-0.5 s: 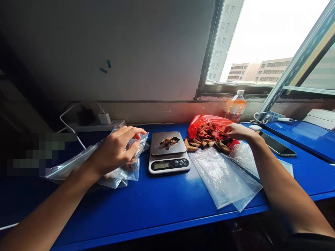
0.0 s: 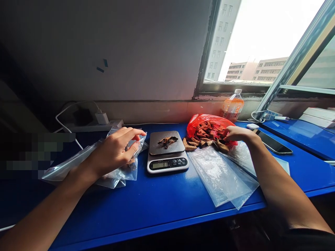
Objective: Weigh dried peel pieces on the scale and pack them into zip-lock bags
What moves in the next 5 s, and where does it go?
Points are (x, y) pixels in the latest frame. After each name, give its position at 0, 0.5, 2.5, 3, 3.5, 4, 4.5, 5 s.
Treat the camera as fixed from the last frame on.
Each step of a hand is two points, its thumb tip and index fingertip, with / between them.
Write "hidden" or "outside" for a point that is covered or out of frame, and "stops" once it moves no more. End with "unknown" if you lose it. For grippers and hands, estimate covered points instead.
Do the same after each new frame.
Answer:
dried peel piece: hidden hidden hidden (205, 122) (174, 145) stops
left hand: (137, 143)/(145, 136) (138, 143)/(144, 136) (141, 145)/(147, 140) (141, 146)/(147, 141) (141, 146)/(147, 142) stops
right hand: (227, 140)/(229, 140) (227, 136)/(219, 135) unknown

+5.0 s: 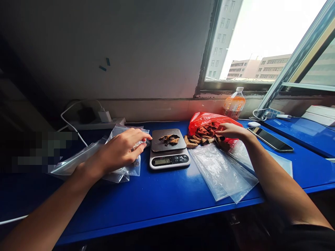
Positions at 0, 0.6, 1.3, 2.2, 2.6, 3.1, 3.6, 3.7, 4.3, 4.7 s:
dark dried peel piece: hidden hidden hidden (214, 123) (216, 127) (220, 120) (223, 117) (222, 120) hidden hidden
left hand: (146, 144)/(151, 141) (147, 145)/(151, 142) (147, 143)/(151, 142) (146, 142)/(148, 141) (145, 142)/(146, 142) (145, 142)/(146, 142) (143, 142)/(145, 142) (142, 143)/(144, 142) (143, 146)/(147, 145) (144, 146)/(147, 144)
right hand: (215, 133)/(219, 135) (174, 143)/(177, 144) (221, 129)/(223, 130) (214, 124)/(214, 127) (216, 130)/(220, 132) (220, 125)/(219, 126) (225, 119)/(225, 122) (223, 124)/(224, 128) (217, 134)/(216, 135) (216, 134)/(216, 137)

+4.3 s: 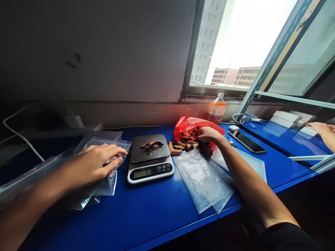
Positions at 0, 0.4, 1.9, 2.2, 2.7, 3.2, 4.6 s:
right hand: (201, 140)/(201, 141) (201, 140)/(201, 142) (160, 146)/(159, 147) (162, 148)/(161, 148) (166, 153)/(162, 154) (169, 153)/(160, 151) (184, 141)/(182, 142)

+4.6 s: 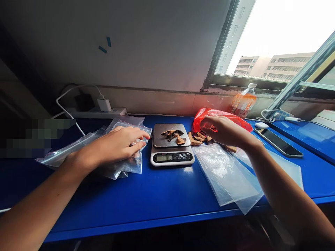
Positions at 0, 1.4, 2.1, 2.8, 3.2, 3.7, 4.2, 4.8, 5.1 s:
clear zip-lock bag: (233, 175) (175, 206) (152, 217) (125, 169) (147, 140) (131, 132) (130, 138) (130, 142) (130, 144)
bunch of dried peel pieces: (173, 136) (173, 136) (173, 136) (173, 136) (173, 136) (173, 136) (170, 135) (172, 123) (173, 115)
left hand: (147, 142)/(150, 139) (164, 148)/(170, 139) (152, 161)/(158, 160) (147, 119)/(149, 114) (172, 151)/(154, 99) (146, 136)/(139, 103) (149, 147)/(146, 115) (148, 146)/(145, 117) (151, 148)/(146, 115)
right hand: (207, 130)/(205, 132) (177, 143)/(178, 142) (168, 148)/(177, 146) (165, 146)/(166, 146) (158, 126)/(158, 122) (175, 128)/(173, 120) (160, 135)/(164, 134) (159, 127)/(168, 131) (167, 97)/(173, 116)

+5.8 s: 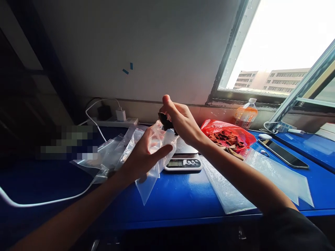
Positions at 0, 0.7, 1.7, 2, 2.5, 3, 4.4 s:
clear zip-lock bag: (153, 159) (153, 155) (165, 164) (185, 172) (180, 169) (187, 188) (161, 152)
bunch of dried peel pieces: (166, 121) (144, 180) (161, 186) (193, 193) (182, 189) (192, 208) (169, 172)
left hand: (174, 145)/(163, 124) (169, 141)/(161, 123) (170, 144)/(156, 126) (167, 140)/(165, 142) (168, 139)/(161, 140) (173, 153)/(171, 158) (145, 127)/(143, 127)
right hand: (163, 94)/(158, 120) (192, 138)/(193, 138) (187, 144)/(192, 149) (190, 141)/(193, 134) (192, 141)/(196, 129) (182, 155)/(177, 146) (196, 132)/(200, 129)

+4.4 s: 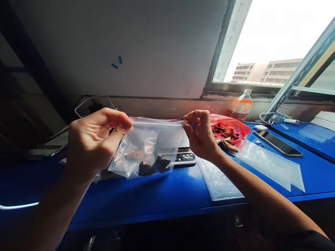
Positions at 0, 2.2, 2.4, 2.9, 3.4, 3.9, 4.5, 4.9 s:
clear zip-lock bag: (151, 146) (126, 136) stops
bunch of dried peel pieces: hidden hidden hidden hidden (230, 128) (207, 130) (176, 132) (176, 132)
left hand: (132, 122)/(129, 121) (151, 137)/(154, 138) (151, 138)/(155, 139) (153, 141)/(155, 142) (153, 141)/(157, 142) (155, 140)/(157, 142) (154, 145)/(157, 147) (155, 145)/(157, 147)
right hand: (187, 125)/(190, 121) (229, 130)/(225, 131) (233, 130)/(229, 131) unknown

